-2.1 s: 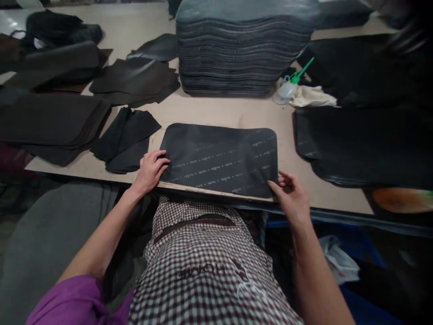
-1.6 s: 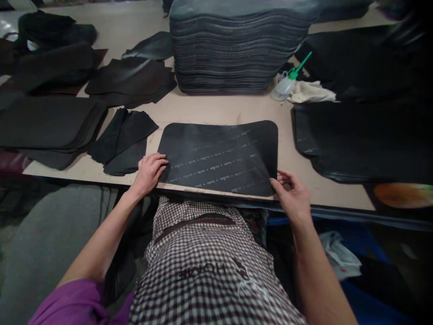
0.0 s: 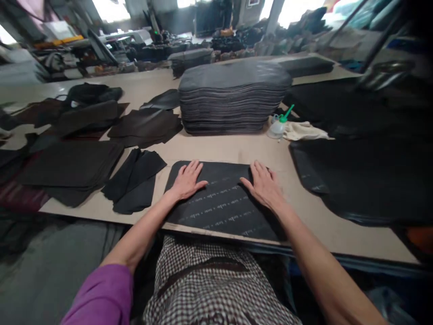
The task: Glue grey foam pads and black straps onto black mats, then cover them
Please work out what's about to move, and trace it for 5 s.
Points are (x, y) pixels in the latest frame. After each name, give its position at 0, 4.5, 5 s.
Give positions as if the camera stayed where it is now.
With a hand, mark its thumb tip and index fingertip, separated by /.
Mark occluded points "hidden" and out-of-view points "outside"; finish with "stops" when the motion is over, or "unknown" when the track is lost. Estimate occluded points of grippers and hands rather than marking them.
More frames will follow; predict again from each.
amber glue bottle with green nozzle: (422, 238) outside outside
right hand: (242, 178)/(250, 164) (421, 239)/outside outside

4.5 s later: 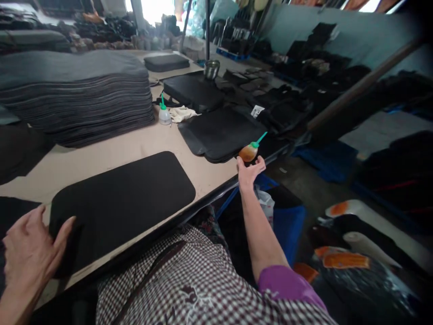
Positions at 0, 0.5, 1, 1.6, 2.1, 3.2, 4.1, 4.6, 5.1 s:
amber glue bottle with green nozzle: (248, 153) (251, 148) (102, 212) (54, 246) (54, 211) (178, 151) (207, 205) (120, 241) (94, 230)
right hand: (239, 158)/(257, 155) (246, 152)/(255, 139) (98, 218)/(102, 196) (54, 256)/(48, 234) (56, 219)/(47, 201) (172, 156)/(178, 143) (205, 210)/(208, 192) (116, 250)/(120, 227) (87, 239)/(97, 215)

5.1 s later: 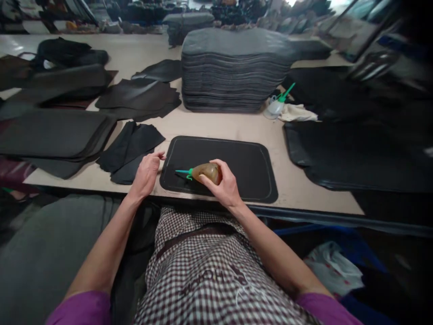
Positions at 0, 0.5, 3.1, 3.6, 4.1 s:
amber glue bottle with green nozzle: (206, 173) (312, 159) hidden hidden hidden
grey foam pad: hidden hidden (39, 294) (25, 305) outside
left hand: (156, 158)/(164, 154) (230, 174)/(228, 167) (102, 212)/(93, 214) (81, 220)/(85, 223) outside
right hand: (202, 176)/(210, 165) (308, 158)/(319, 155) unknown

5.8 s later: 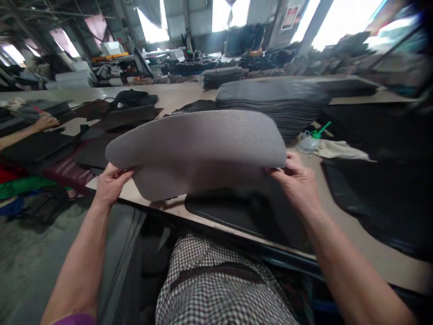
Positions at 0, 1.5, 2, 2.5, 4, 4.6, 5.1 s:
grey foam pad: (200, 152) (257, 189) (251, 198) (244, 194) (248, 200) stops
left hand: (135, 171)/(132, 167) (208, 186)/(202, 169) (208, 189)/(205, 175) (204, 187)/(201, 174) (198, 193)/(200, 182) stops
right hand: (268, 168)/(268, 165) (319, 213)/(317, 194) (320, 231)/(320, 213) (309, 226)/(314, 210) (300, 232)/(290, 225) stops

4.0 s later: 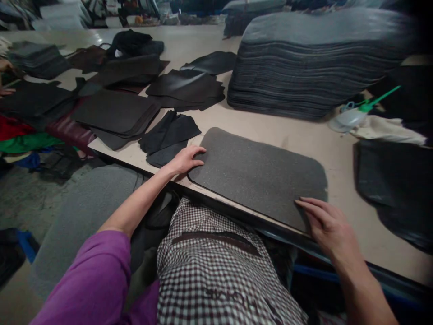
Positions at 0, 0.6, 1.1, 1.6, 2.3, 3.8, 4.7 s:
amber glue bottle with green nozzle: outside outside outside outside outside outside (226, 165)
left hand: (202, 163)/(206, 152) (202, 164)/(206, 153) (202, 163)/(206, 152) (202, 164)/(205, 151) (270, 185)/(267, 161) unknown
right hand: (307, 212)/(297, 205) (307, 213)/(297, 205) (308, 212)/(296, 205) (310, 213)/(297, 203) (285, 185)/(299, 170) outside (218, 169)/(224, 153)

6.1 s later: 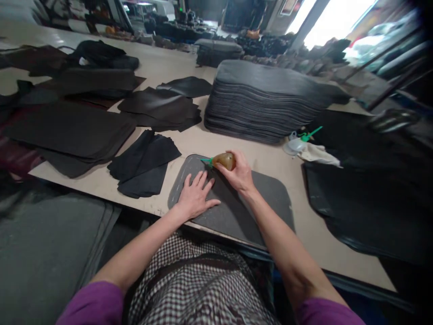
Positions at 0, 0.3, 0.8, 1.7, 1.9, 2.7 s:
amber glue bottle with green nozzle: (224, 162) (251, 168) (343, 200) (212, 220) (230, 226) outside
left hand: (220, 201)/(215, 179) (219, 201)/(216, 181) (218, 201)/(217, 181) (177, 202)/(175, 198) (176, 202)/(174, 197) (197, 195)/(192, 188)
right hand: (218, 164)/(225, 153) (242, 169)/(250, 159) (320, 196)/(332, 189) (204, 224)/(211, 208) (220, 228)/(226, 211) (415, 305)/(419, 287)

